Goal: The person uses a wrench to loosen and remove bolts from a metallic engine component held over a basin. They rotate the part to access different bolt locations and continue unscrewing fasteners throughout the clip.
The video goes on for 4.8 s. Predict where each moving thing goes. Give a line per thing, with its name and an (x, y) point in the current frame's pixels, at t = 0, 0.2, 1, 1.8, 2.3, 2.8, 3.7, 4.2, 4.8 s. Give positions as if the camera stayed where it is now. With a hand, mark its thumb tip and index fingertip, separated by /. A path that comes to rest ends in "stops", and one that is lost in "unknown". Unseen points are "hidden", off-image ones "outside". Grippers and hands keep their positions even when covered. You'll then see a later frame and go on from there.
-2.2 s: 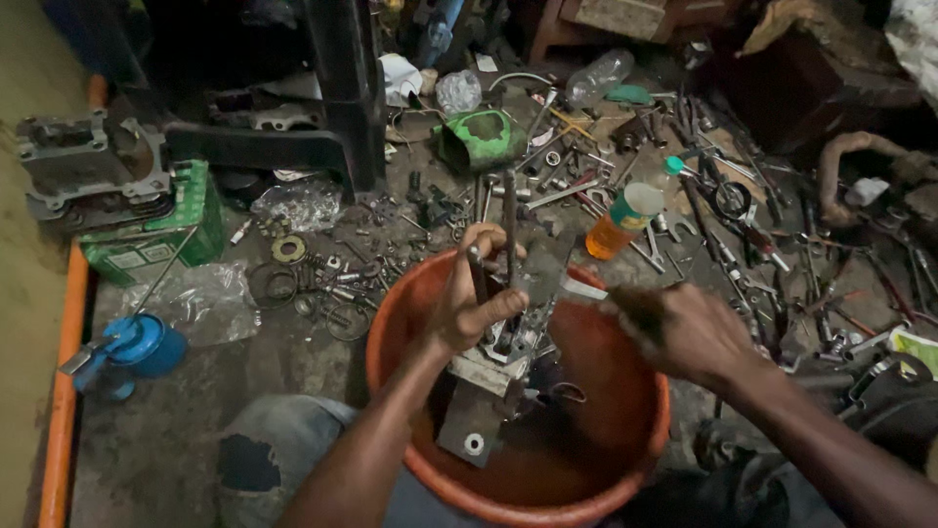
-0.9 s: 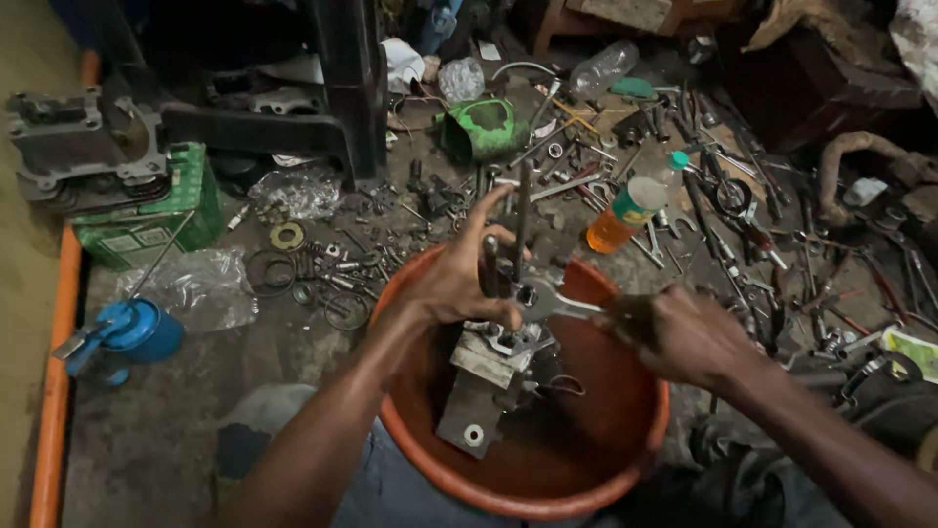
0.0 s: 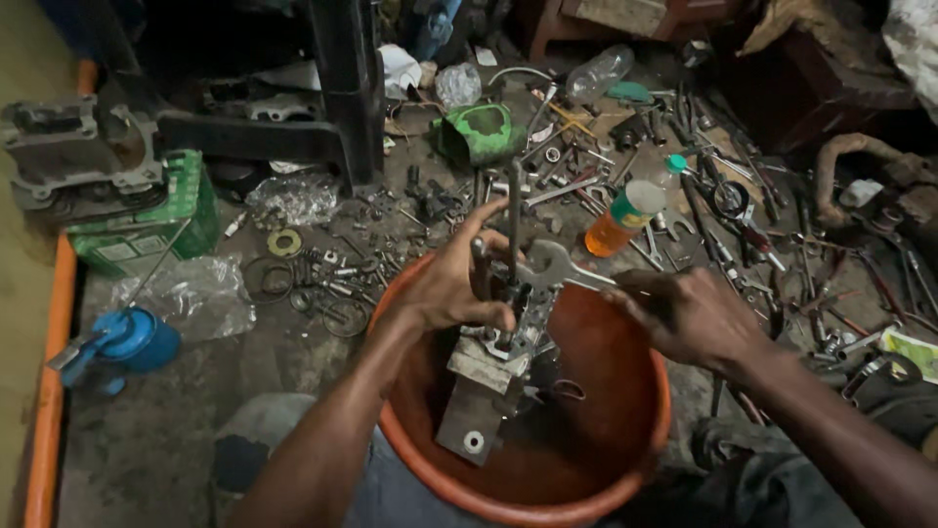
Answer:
silver open-ended wrench: (613, 286) (613, 284) (611, 296) (603, 320) (601, 313) (591, 341) (601, 328) (605, 342) (602, 326)
left hand: (509, 322)/(501, 196) (509, 323)/(505, 202) (509, 322)/(506, 210) (514, 325)/(507, 212) (517, 326)/(512, 212) (510, 321)/(510, 213) (513, 307)/(527, 243) stops
right hand: (616, 298)/(608, 280) (618, 292)/(611, 277) (606, 303)/(601, 287) (609, 336)/(604, 319) (603, 327)/(601, 318) (599, 362)/(590, 340) (615, 357)/(601, 338) (614, 358)/(606, 343) (608, 335)/(593, 325)

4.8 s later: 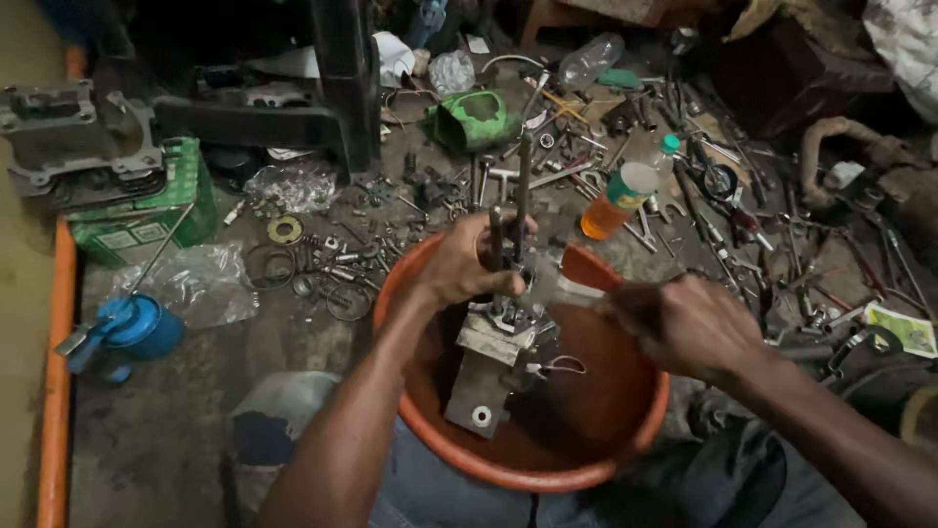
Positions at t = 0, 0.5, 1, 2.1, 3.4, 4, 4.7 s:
silver open-ended wrench: (604, 299) (594, 302) (599, 278) (600, 292) (602, 295) (562, 294) (554, 303)
right hand: (611, 307)/(595, 300) (604, 320)/(604, 310) (606, 292)/(601, 288) (604, 303)/(605, 299) (602, 303)/(590, 288) (521, 321)/(540, 314) (534, 322)/(540, 321)

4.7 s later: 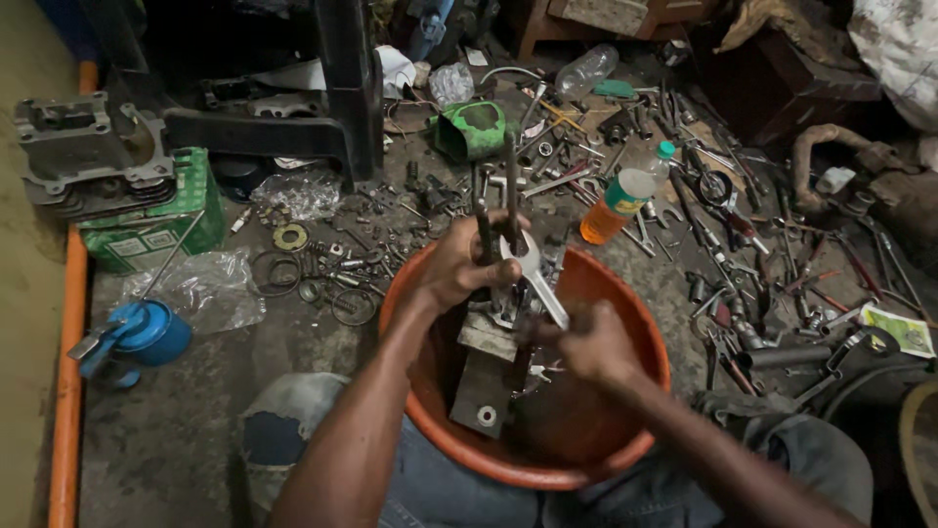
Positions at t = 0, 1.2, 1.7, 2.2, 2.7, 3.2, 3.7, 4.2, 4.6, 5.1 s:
silver open-ended wrench: (555, 311) (533, 282) (538, 282) (549, 270) (630, 289) (596, 285) (590, 311) (595, 276) (597, 295) (590, 309)
right hand: (536, 330)/(542, 329) (533, 312)/(544, 301) (534, 315)/(520, 315) (536, 286)/(542, 283) (621, 302)/(620, 286) (590, 306)/(582, 294) (594, 304)/(583, 294) (605, 299)/(583, 287) (604, 311)/(587, 301) (584, 308)/(579, 300)

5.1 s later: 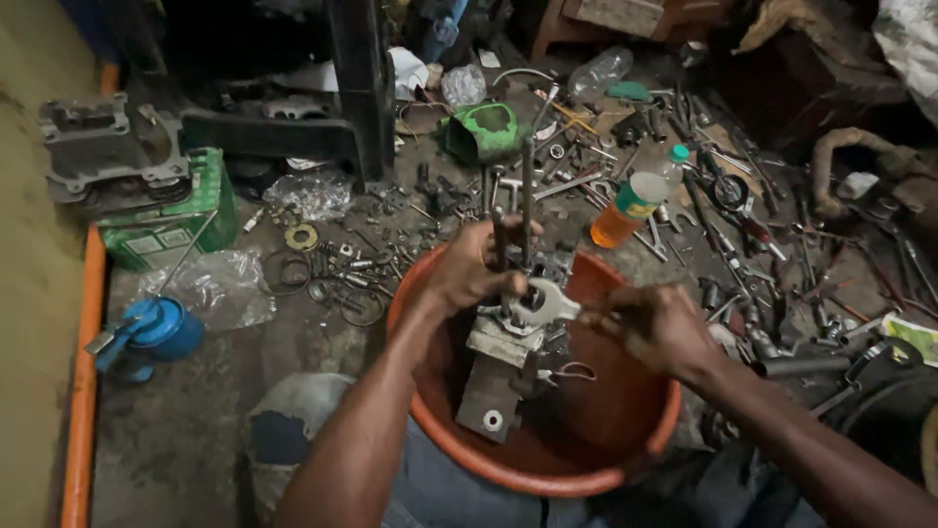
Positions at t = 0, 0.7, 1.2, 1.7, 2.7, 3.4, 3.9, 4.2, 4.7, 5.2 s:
silver open-ended wrench: (601, 315) (602, 297) (549, 295) (621, 293) (603, 315) (600, 319) (604, 301) (601, 313) (597, 307) (605, 296)
right hand: (595, 314)/(590, 306) (575, 320)/(577, 296) (544, 322)/(541, 306) (598, 303)/(594, 266) (600, 332)/(581, 314) (605, 325)/(577, 296) (591, 310)/(584, 301) (596, 315)/(591, 309) (596, 307)/(582, 293) (595, 307)/(584, 290)

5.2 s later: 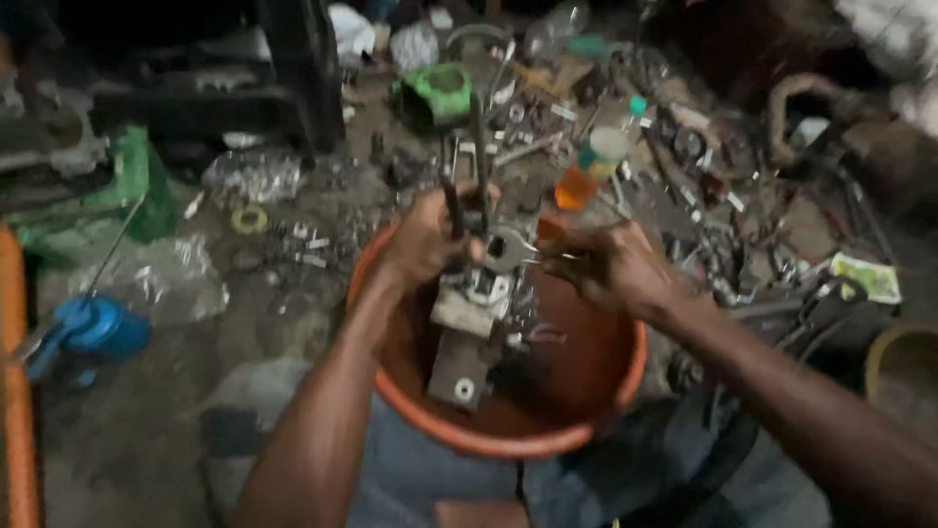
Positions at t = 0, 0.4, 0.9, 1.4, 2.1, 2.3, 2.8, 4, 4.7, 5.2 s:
silver open-ended wrench: (564, 258) (564, 252) (568, 239) (573, 234) (574, 243) (568, 243) (577, 233) (577, 230) (577, 235) (569, 247)
left hand: (486, 253)/(494, 198) (484, 258)/(498, 197) (482, 252)/(481, 165) (489, 249)/(471, 164) (490, 250)/(490, 181) (490, 248)/(488, 183) (488, 242)/(486, 184) stops
right hand: (555, 270)/(544, 253) (561, 252)/(550, 242) (563, 250)/(552, 240) (565, 241)/(559, 227) (565, 242)/(558, 232) (557, 244)/(548, 227) (569, 244)/(560, 231) (565, 241)/(557, 227) (573, 248)/(559, 239) (568, 246)/(552, 229)

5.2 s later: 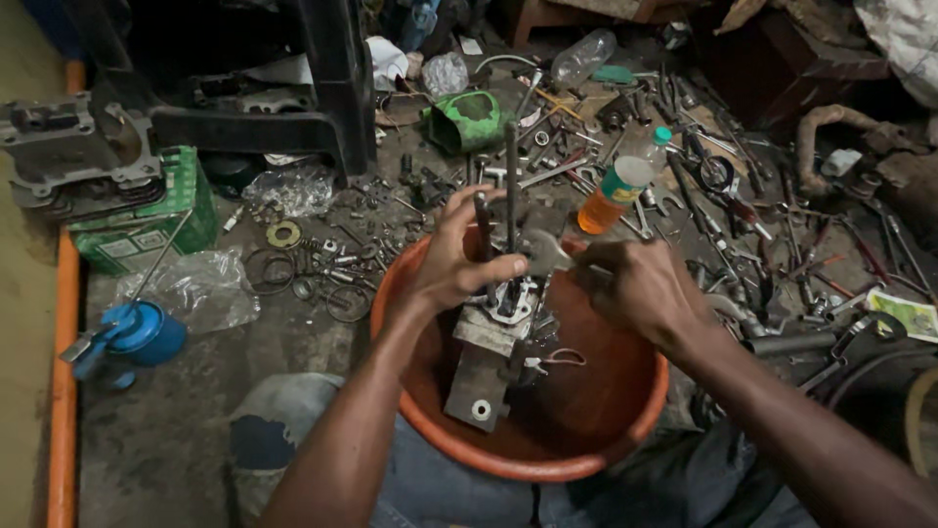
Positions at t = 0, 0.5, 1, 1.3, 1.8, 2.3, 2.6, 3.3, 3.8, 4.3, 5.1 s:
silver open-ended wrench: (594, 270) (606, 263) (599, 263) (578, 275) (604, 258) (564, 278) (554, 279) (576, 290) (564, 291) (644, 272) (568, 237)
left hand: (518, 268)/(507, 203) (516, 267)/(506, 199) (506, 258)/(494, 192) (495, 261)/(502, 197) (481, 259)/(494, 206) (503, 266)/(512, 213) (501, 267)/(510, 215) (508, 263)/(516, 212) (516, 268)/(519, 222) stops
right hand: (592, 269)/(577, 252) (602, 270)/(590, 257) (594, 267)/(598, 252) (599, 270)/(587, 266) (589, 271)/(593, 249) (532, 283)/(546, 275) (524, 273)/(538, 267) (544, 272)/(548, 272) (538, 256)/(540, 277) (612, 278)/(631, 284) (539, 244)/(537, 246)

